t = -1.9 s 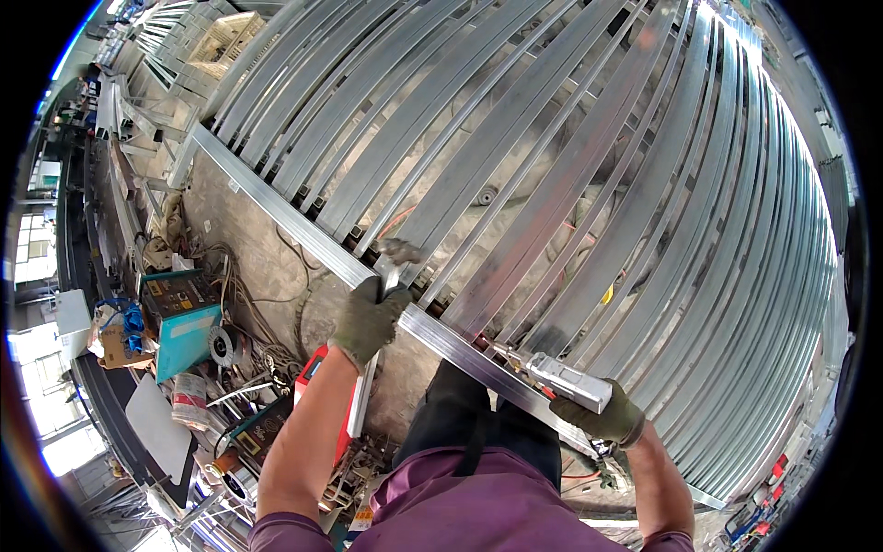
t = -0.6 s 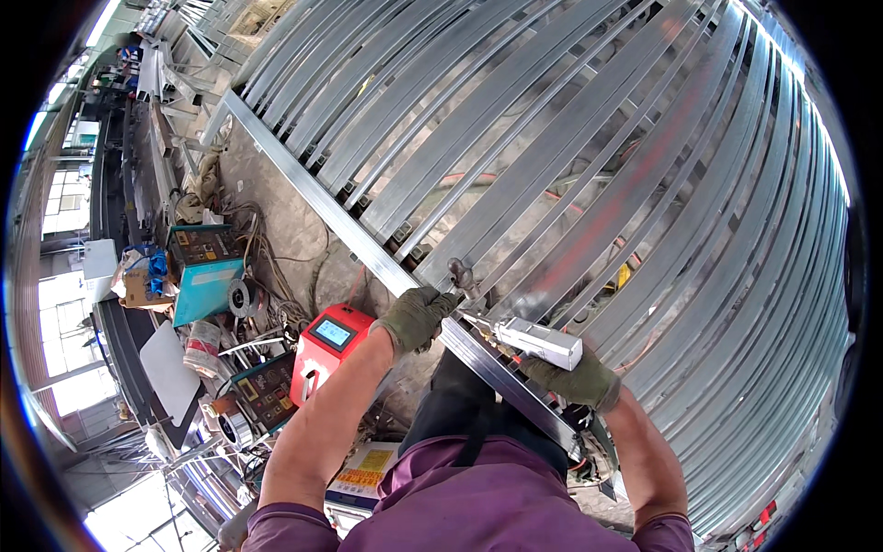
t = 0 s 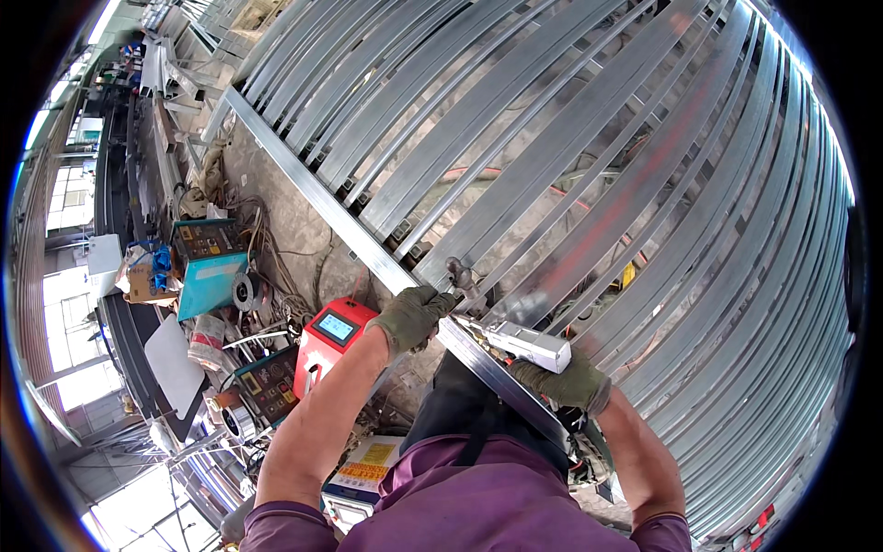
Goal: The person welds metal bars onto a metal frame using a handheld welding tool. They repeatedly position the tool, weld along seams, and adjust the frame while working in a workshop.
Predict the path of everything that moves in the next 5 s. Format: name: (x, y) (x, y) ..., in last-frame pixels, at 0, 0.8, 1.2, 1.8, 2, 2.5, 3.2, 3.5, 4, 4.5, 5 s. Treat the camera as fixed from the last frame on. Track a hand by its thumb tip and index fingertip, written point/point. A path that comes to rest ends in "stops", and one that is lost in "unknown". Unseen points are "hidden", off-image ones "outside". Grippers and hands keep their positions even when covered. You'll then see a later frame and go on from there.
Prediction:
metal-handled hammer: (441, 297) (391, 331) (395, 338) (395, 338) (395, 338) (421, 318) (455, 301) stops
silver handheld welding gun: (526, 346) (526, 347) (530, 349) (533, 351) (535, 352) (572, 359) (576, 367) (555, 358) (544, 361) stops
left hand: (454, 298)/(451, 313) (406, 332)/(399, 346) (409, 338)/(406, 355) (407, 338)/(407, 355) (407, 338)/(406, 355) (434, 323)/(426, 337) (472, 310)/(460, 322) stops
right hand: (529, 355)/(512, 345) (526, 361)/(510, 353) (531, 359)/(512, 351) (536, 363)/(516, 352) (538, 361)/(517, 354) (556, 389)/(555, 362) (564, 395)/(560, 369) (540, 389)/(536, 361) (547, 371)/(528, 363) (532, 393)/(525, 370) (536, 391)/(528, 370)

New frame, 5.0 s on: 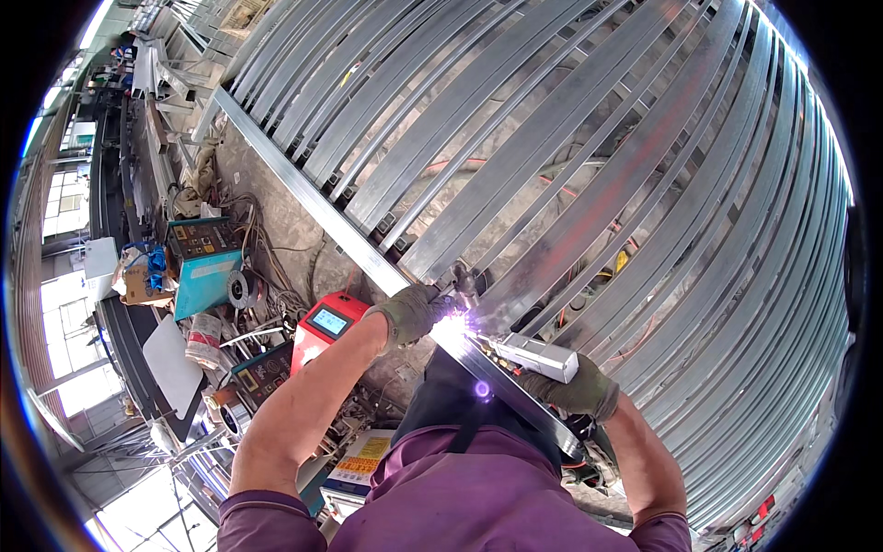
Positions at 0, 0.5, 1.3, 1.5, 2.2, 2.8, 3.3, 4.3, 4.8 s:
silver handheld welding gun: (534, 356) (537, 359) (541, 362) (542, 362) (546, 365) (549, 367) (552, 370) (556, 373) (558, 376)
right hand: (525, 384)/(518, 362) (531, 381)/(521, 361) (529, 393)/(525, 364) (530, 393)/(525, 365) (545, 381)/(529, 363) (549, 383)/(533, 366) (540, 399)/(533, 371) (548, 398)/(539, 375) (545, 407)/(541, 377)

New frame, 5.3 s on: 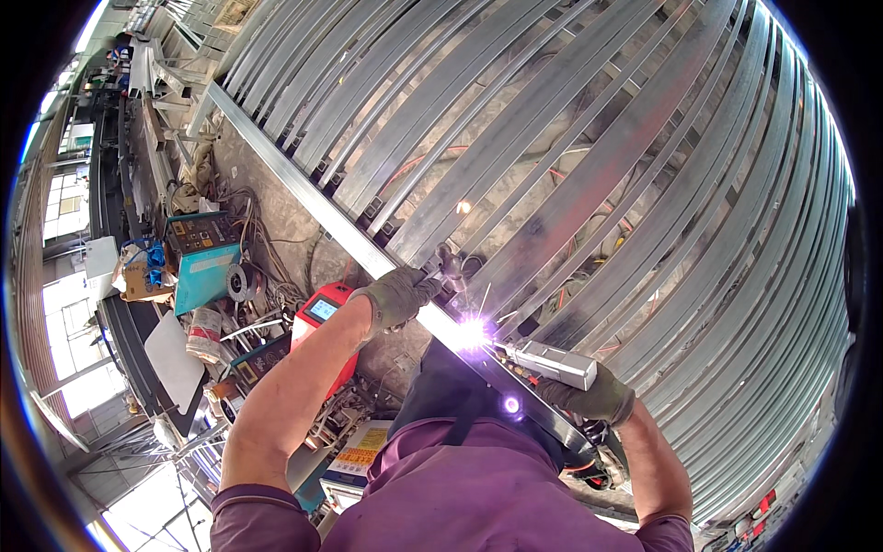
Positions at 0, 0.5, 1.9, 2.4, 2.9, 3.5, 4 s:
metal-handled hammer: (430, 279) (430, 280) (371, 296) (374, 305) (368, 378) (426, 337) (474, 304)
silver handheld welding gun: (553, 363) (556, 366) (539, 389) (546, 393) (536, 363) (601, 443) (595, 473)
left hand: (444, 282)/(428, 304) (444, 282)/(428, 304) (381, 297)/(374, 315) (385, 307)/(377, 322) (379, 370)/(379, 383) (440, 339)/(434, 353) (491, 307)/(481, 317)
right hand: (540, 396)/(539, 369) (543, 397)/(541, 371) (522, 416)/(535, 397) (523, 419)/(531, 397) (525, 390)/(530, 367) (576, 457)/(582, 444) (566, 486)/(577, 471)

